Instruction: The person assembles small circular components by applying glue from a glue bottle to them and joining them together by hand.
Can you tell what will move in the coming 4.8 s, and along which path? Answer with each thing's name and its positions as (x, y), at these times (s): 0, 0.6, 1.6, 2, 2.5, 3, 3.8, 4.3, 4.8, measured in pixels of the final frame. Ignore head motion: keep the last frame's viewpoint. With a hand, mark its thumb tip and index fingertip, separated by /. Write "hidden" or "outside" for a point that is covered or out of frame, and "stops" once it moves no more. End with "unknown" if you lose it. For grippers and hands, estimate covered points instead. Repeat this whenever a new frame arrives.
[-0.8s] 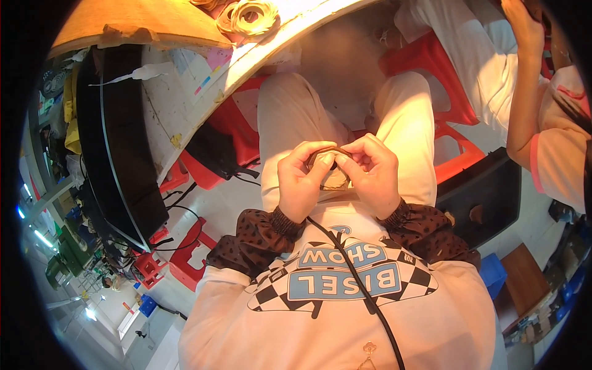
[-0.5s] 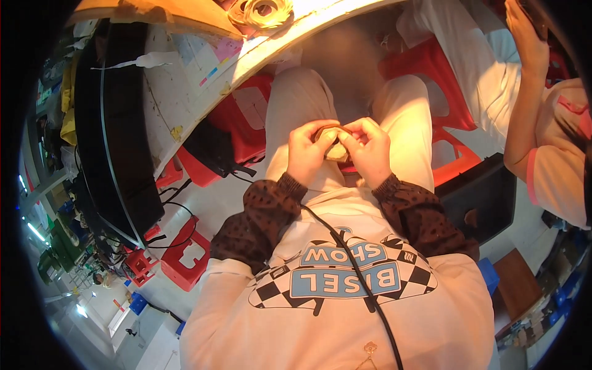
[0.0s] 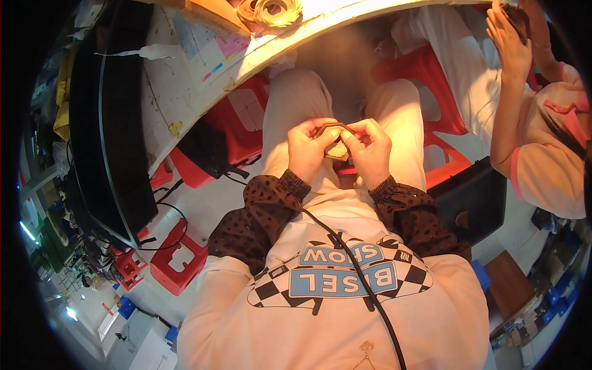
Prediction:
brown layered ring component: (337, 142) (335, 154) (319, 182) (324, 171) (327, 169) (320, 174) (323, 171) stops
left hand: (335, 131)/(335, 123) (335, 143)/(334, 133) (319, 173)/(319, 160) (324, 163)/(324, 151) (326, 158)/(325, 147) (319, 163)/(318, 153) (321, 159)/(320, 147) (318, 160)/(316, 136) (320, 156)/(326, 141)
right hand: (344, 133)/(347, 132) (346, 143)/(349, 143) (332, 172)/(336, 173) (336, 162)/(339, 161) (336, 159)/(341, 158) (331, 164)/(336, 162) (332, 160)/(337, 159) (333, 160)/(334, 148) (334, 158)/(340, 154)

